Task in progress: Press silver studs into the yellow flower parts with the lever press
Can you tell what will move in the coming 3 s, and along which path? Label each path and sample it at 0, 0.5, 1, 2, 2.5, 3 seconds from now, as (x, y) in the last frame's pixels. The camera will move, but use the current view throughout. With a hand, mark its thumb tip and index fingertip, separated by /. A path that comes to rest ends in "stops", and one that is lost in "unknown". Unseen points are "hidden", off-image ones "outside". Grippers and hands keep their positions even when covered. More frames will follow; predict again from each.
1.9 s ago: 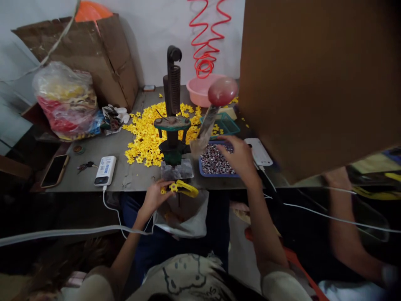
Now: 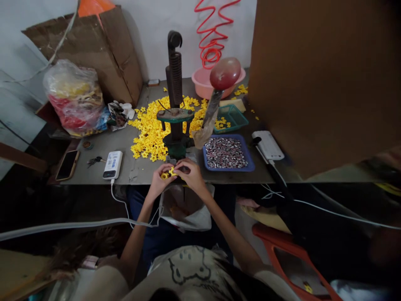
press lever with red knob: (220, 84) (220, 84) (221, 87) (220, 89) (221, 89) (226, 145)
yellow flower part: (172, 172) (174, 169) (176, 165) (182, 161) (180, 162) (178, 165)
left hand: (178, 176)/(174, 166) (176, 172)/(173, 165) (177, 168)/(175, 162) (181, 165)/(178, 161) (180, 166)/(173, 164) (178, 171)/(176, 167)
right hand: (174, 169)/(175, 170) (193, 159)/(188, 158) (253, 2)/(207, 58) (221, 43)/(215, 73) (225, 49)/(215, 82) (253, 144)/(222, 134)

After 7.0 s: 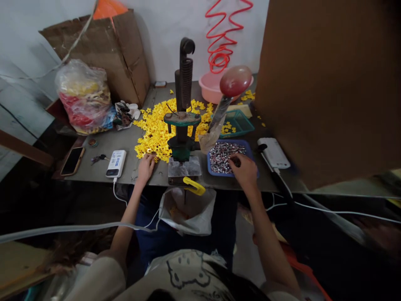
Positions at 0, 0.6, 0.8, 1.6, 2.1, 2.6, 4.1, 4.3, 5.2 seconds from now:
yellow flower part: hidden (158, 168) (157, 170) (157, 169) (158, 167) (176, 176) (181, 194) hidden hidden
yellow flower part: hidden hidden hidden hidden hidden hidden (171, 192) (168, 180) (183, 178)
left hand: (154, 159)/(157, 157) (161, 172)/(162, 168) (161, 173)/(161, 170) (160, 171)/(159, 165) (161, 170)/(159, 162) (181, 179)/(179, 171) (180, 195)/(180, 179) (171, 184)/(171, 175) (188, 183)/(184, 166)
right hand: (230, 160)/(228, 159) (229, 157)/(228, 158) (229, 158)/(228, 158) (228, 158)/(227, 159) (224, 157)/(225, 158) (177, 173)/(178, 173) (221, 159)/(223, 154) (228, 157)/(226, 157) (184, 176)/(184, 178)

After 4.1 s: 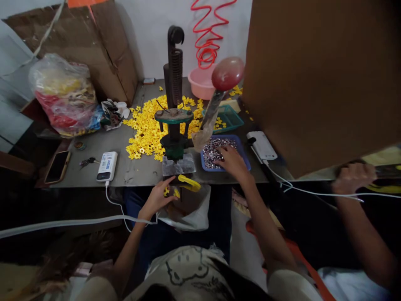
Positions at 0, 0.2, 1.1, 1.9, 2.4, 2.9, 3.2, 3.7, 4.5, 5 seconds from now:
press lever with red knob: (222, 84) (222, 84) (222, 84) (230, 185) (222, 86) stops
yellow flower part: (167, 191) (163, 180) (178, 177) (176, 165) (178, 204) hidden hidden hidden hidden hidden
yellow flower part: hidden hidden hidden hidden hidden hidden hidden (146, 163) (158, 164) (159, 165)
left hand: (175, 194)/(174, 178) (166, 184)/(166, 175) (183, 182)/(178, 164) (177, 167)/(169, 158) (168, 186)/(169, 180) (157, 160)/(159, 155) (146, 157)/(143, 155) (144, 154)/(150, 155) (161, 165)/(159, 160) (160, 169)/(161, 161)
right hand: (214, 155)/(216, 150) (220, 153)/(218, 153) (179, 175)/(179, 177) (259, 175)/(208, 176) (216, 160)/(215, 154) (217, 156)/(216, 154) (216, 154)/(216, 153) stops

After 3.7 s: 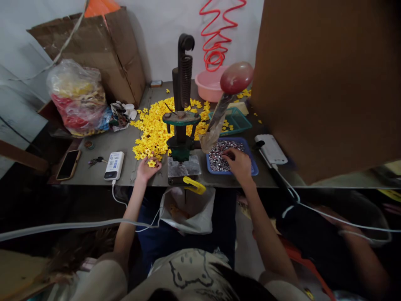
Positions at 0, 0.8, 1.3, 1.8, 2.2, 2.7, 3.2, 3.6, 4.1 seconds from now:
press lever with red knob: (231, 88) (231, 88) (231, 88) (231, 88) (231, 88) (231, 88) (227, 88) (233, 165) (228, 86)
yellow flower part: (152, 163) (164, 165) (164, 166) (158, 158) (182, 174) (180, 175) (181, 167) (180, 166) hidden
left hand: (150, 154)/(156, 156) (166, 166)/(164, 161) (166, 170)/(166, 162) (162, 161)/(157, 153) (188, 181)/(184, 171) (185, 179)/(181, 171) (181, 170)/(177, 163) (180, 171)/(177, 165) (157, 169)/(154, 163)
right hand: (223, 153)/(223, 155) (224, 153)/(223, 155) (225, 155)/(222, 155) (225, 155)/(224, 154) (184, 172)/(186, 174) (185, 174)/(182, 174) (288, 37)/(231, 67) (282, 160)/(236, 153) (219, 158)/(219, 159)

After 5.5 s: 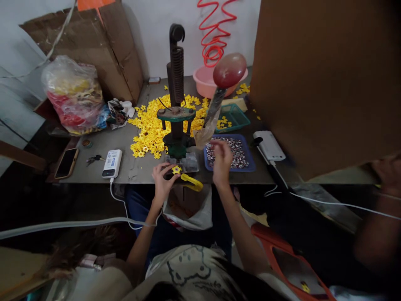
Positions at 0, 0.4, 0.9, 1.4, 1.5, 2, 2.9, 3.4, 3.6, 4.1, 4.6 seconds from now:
yellow flower part: (177, 170) (178, 164) (175, 184) hidden hidden hidden hidden hidden hidden hidden hidden
yellow flower part: hidden hidden hidden hidden hidden (154, 162) (167, 162) (178, 165) stops
left hand: (179, 172)/(176, 166) (178, 166)/(175, 161) (178, 187)/(178, 177) (158, 155)/(158, 148) (156, 155)/(157, 149) (154, 157)/(155, 156) (170, 164)/(169, 160) (180, 168)/(176, 163) stops
right hand: (215, 144)/(209, 143) (258, 48)/(219, 88) (220, 146)/(218, 138) (221, 157)/(219, 154) (222, 156)/(220, 154) (222, 153)/(220, 153) (223, 148)/(223, 151) (222, 151)/(220, 149) (204, 152)/(203, 153) (182, 160)/(183, 161) (211, 144)/(205, 144)

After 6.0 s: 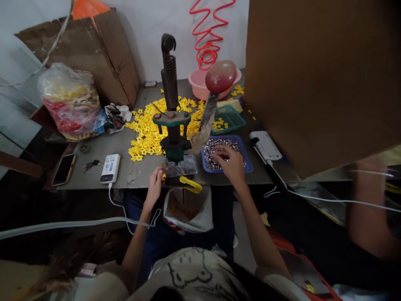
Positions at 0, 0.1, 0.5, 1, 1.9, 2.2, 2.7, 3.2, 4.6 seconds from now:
press lever with red knob: (216, 87) (216, 87) (216, 87) (216, 87) (224, 141) (222, 140) (219, 90) stops
yellow flower part: (164, 176) (166, 174) (177, 181) (175, 179) (174, 166) (174, 170) hidden hidden hidden
left hand: (163, 171)/(168, 169) (170, 174)/(170, 169) (182, 182)/(180, 177) (181, 182)/(179, 175) (180, 168)/(174, 164) (178, 174)/(174, 169) (128, 152)/(127, 149) (146, 145)/(146, 142) (152, 170)/(150, 162)
right hand: (211, 155)/(211, 153) (203, 160)/(203, 160) (177, 177)/(177, 177) (177, 177)/(178, 178) (246, 119)/(206, 143) (266, 140)/(223, 133) (218, 156)/(216, 151) (218, 156)/(216, 152) unknown

